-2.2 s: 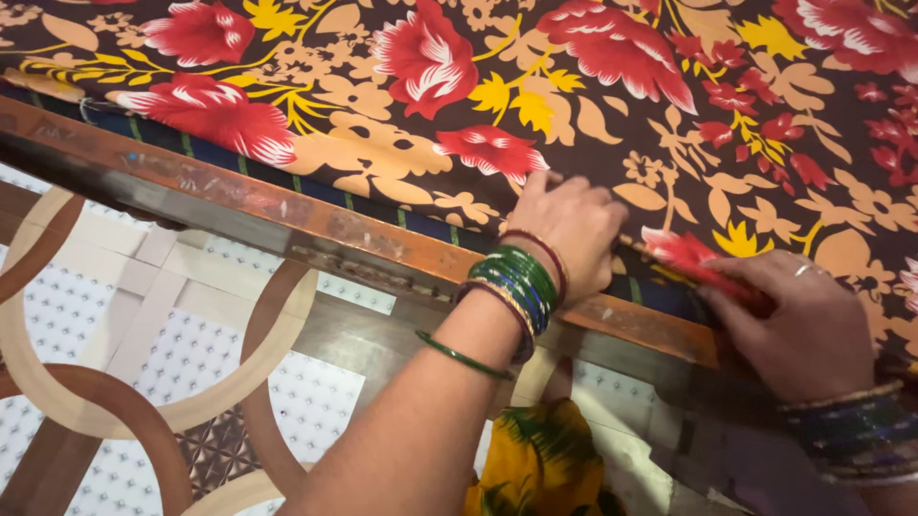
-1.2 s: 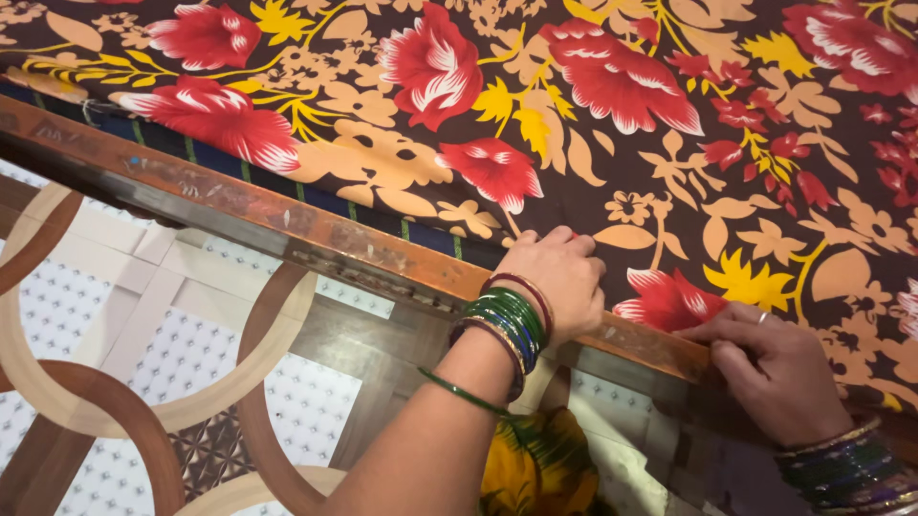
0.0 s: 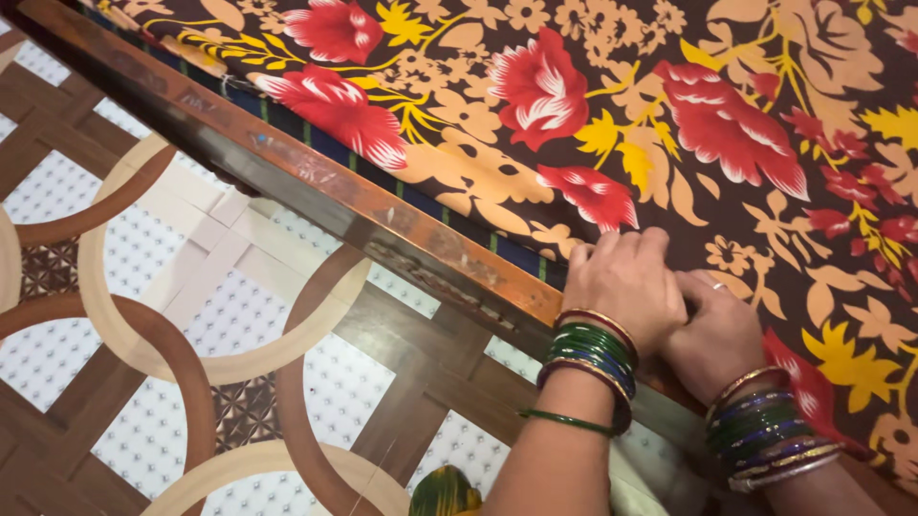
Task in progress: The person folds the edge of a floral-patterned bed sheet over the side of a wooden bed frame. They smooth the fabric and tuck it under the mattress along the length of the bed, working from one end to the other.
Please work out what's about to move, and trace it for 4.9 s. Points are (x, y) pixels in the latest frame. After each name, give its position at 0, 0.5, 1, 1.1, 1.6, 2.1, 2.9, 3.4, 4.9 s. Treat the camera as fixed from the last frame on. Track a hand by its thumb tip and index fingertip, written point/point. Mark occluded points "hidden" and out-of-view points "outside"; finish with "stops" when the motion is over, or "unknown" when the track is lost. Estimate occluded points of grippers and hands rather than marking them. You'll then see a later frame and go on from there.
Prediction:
floral bed sheet: (653, 151) (636, 155) (643, 145) (637, 141) (630, 130) (624, 124) (639, 111) (590, 111) (595, 132)
left hand: (663, 269)/(656, 255) (651, 294)/(653, 267) (592, 245)/(608, 217) (593, 249)/(607, 226) (591, 238)/(602, 206) (593, 243)/(600, 217) (608, 242)/(612, 221) (594, 236)/(595, 217) (630, 266)/(611, 212)
right hand: (650, 311)/(656, 287) (680, 288)/(689, 283) (705, 301)/(715, 299) (707, 304)/(716, 300) (729, 321)/(738, 308) (726, 332)/(724, 315) (731, 328)/(731, 309) (716, 315)/(721, 303) (737, 355)/(716, 328)

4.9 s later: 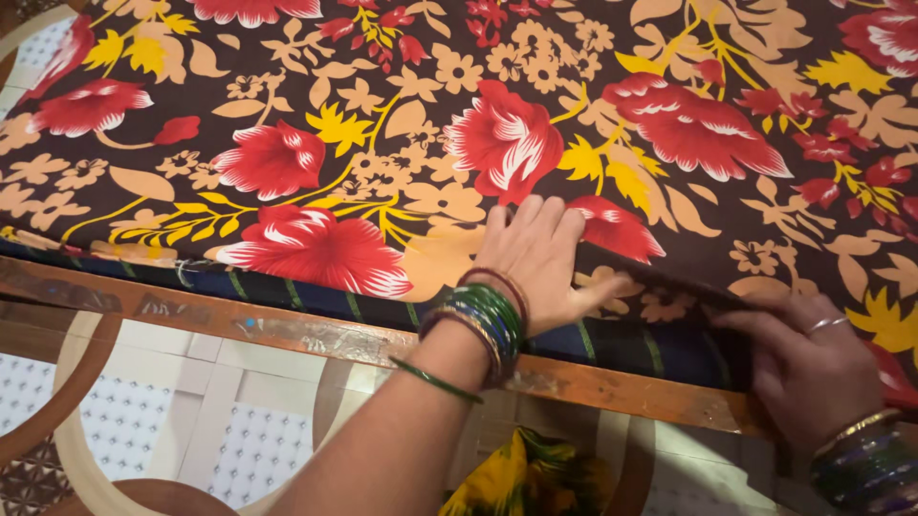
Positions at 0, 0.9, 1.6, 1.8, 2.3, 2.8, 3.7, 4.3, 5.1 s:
floral bed sheet: (531, 151) (527, 162) (512, 180) (509, 179) (528, 182) (538, 179) (550, 176) (532, 175) (511, 175)
left hand: (612, 281)/(573, 229) (533, 295)/(544, 289) (514, 330)/(516, 327) (518, 335)/(514, 327) (611, 325)/(573, 319) (705, 357)/(689, 360) (686, 291)/(660, 322) (676, 291)/(657, 323) (618, 321)/(593, 317)
right hand: (762, 342)/(729, 318) (725, 365)/(710, 346) (707, 377)/(693, 369) (708, 374)/(690, 365) (706, 369)/(694, 374) (762, 397)/(761, 370) (675, 365)/(678, 334) (648, 368)/(662, 337) (628, 355)/(633, 326)

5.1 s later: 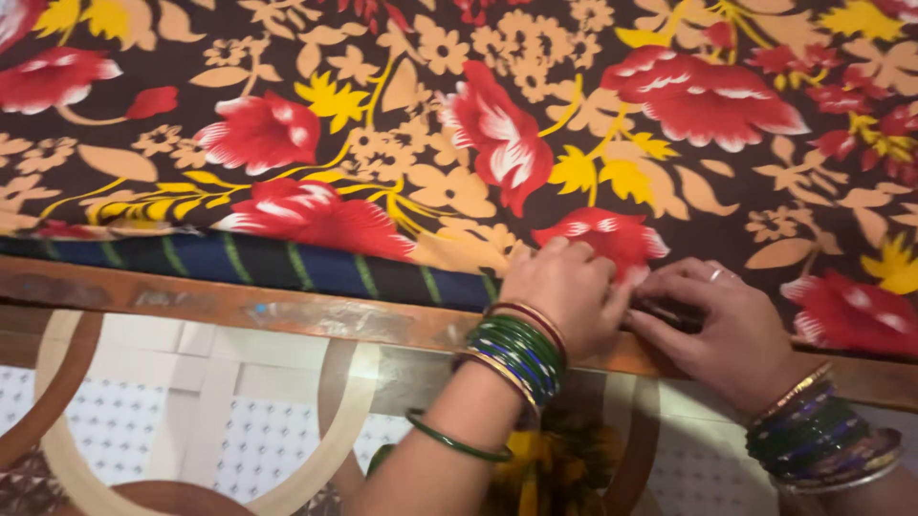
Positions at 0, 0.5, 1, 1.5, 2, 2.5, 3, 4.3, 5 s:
floral bed sheet: (509, 143) (515, 147) (508, 138) (519, 134) (522, 138) (524, 148) (511, 149) (476, 137) (465, 138)
left hand: (626, 287)/(599, 286) (553, 295)/(558, 265) (533, 259)/(539, 234) (556, 253)/(570, 228) (488, 263)/(500, 250) (467, 296)/(468, 286) (480, 276)/(477, 280) (473, 263)/(474, 243) (464, 261)/(461, 248)
right hand: (637, 322)/(640, 292) (595, 312)/(603, 269) (675, 296)/(676, 273) (702, 285)/(695, 269) (688, 317)/(682, 301) (638, 329)/(634, 334) (640, 314)/(639, 309) (517, 270)/(517, 249) (508, 271)/(507, 248)

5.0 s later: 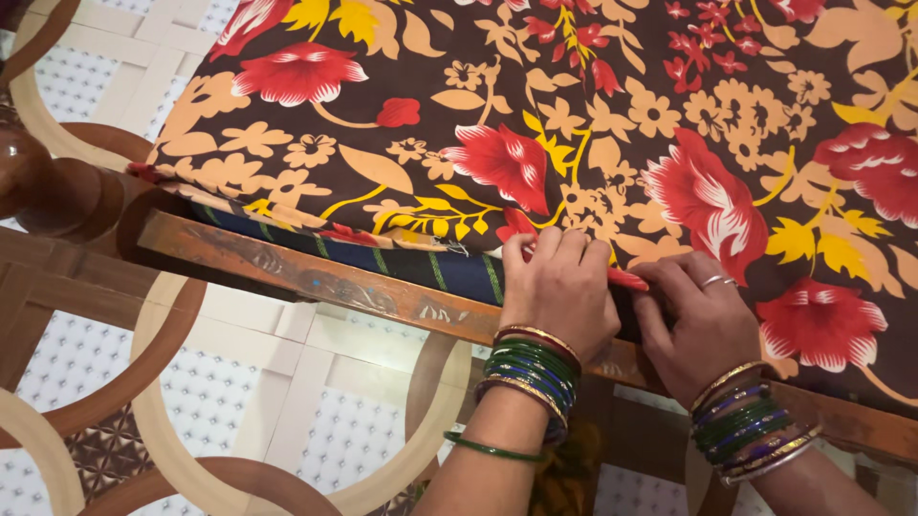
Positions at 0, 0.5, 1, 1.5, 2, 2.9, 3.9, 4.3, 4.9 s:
floral bed sheet: (617, 158) (634, 151) (638, 148) (624, 152) (607, 152) (565, 118) (575, 126) (554, 115) (537, 97)
left hand: (597, 280)/(597, 266) (601, 278)/(605, 258) (601, 270)/(605, 244) (602, 270)/(604, 244) (596, 267)/(598, 248) (540, 244)/(552, 229) (517, 265)/(517, 255) (547, 231)/(558, 209) (504, 212)/(515, 189)
right hand: (641, 294)/(641, 271) (647, 289)/(640, 267) (651, 285)/(649, 266) (654, 284)/(653, 265) (654, 283)/(658, 262) (615, 270)/(612, 239) (602, 297)/(593, 289) (584, 245)/(592, 226) (606, 233)/(622, 228)

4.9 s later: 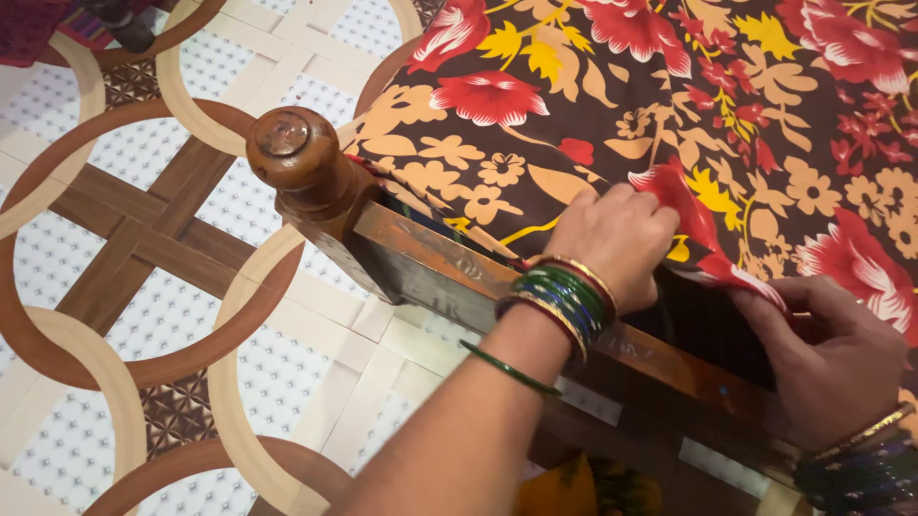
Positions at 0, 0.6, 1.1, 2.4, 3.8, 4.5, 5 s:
floral bed sheet: (696, 151) (689, 147) (678, 139) (630, 97) (564, 49) (555, 19) (530, 4)
left hand: (640, 259)/(657, 238) (592, 291)/(601, 271) (592, 253)/(609, 231) (549, 250)/(553, 200) (473, 154)/(482, 140) (431, 100)/(444, 87) (438, 102)/(438, 86)
right hand: (747, 297)/(762, 294) (697, 340)/(684, 314) (651, 311)/(666, 256) (611, 271)/(610, 248) (554, 211)/(558, 195) (559, 153)/(574, 145) (520, 135)/(536, 114)

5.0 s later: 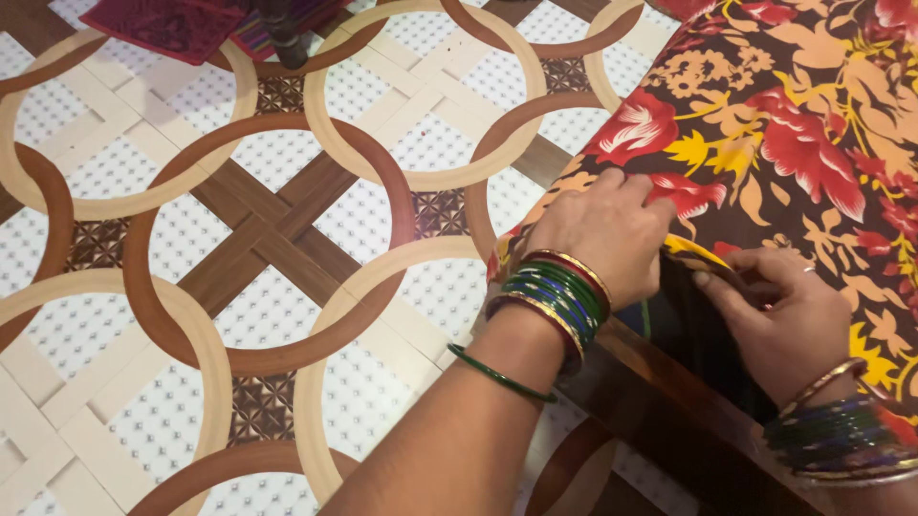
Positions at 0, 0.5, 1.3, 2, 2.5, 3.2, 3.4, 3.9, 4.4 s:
floral bed sheet: (775, 172) (771, 158) (784, 154) (807, 160) (813, 169) (815, 164) (814, 158) (815, 164) (800, 178)
left hand: (647, 240)/(649, 223) (644, 252)/(652, 230) (636, 256)/(642, 213) (643, 226)/(625, 200) (624, 209)/(629, 199) (651, 234)/(663, 201) (662, 257)/(643, 224) (733, 209)/(694, 241) (655, 303)/(658, 272)
right hand: (705, 280)/(727, 263) (717, 287)/(710, 259) (718, 278)/(709, 250) (749, 317)/(754, 295) (751, 321)/(756, 312) (829, 300)/(830, 291) (832, 293)/(831, 291) (833, 294)/(833, 293) (810, 309)/(812, 294)

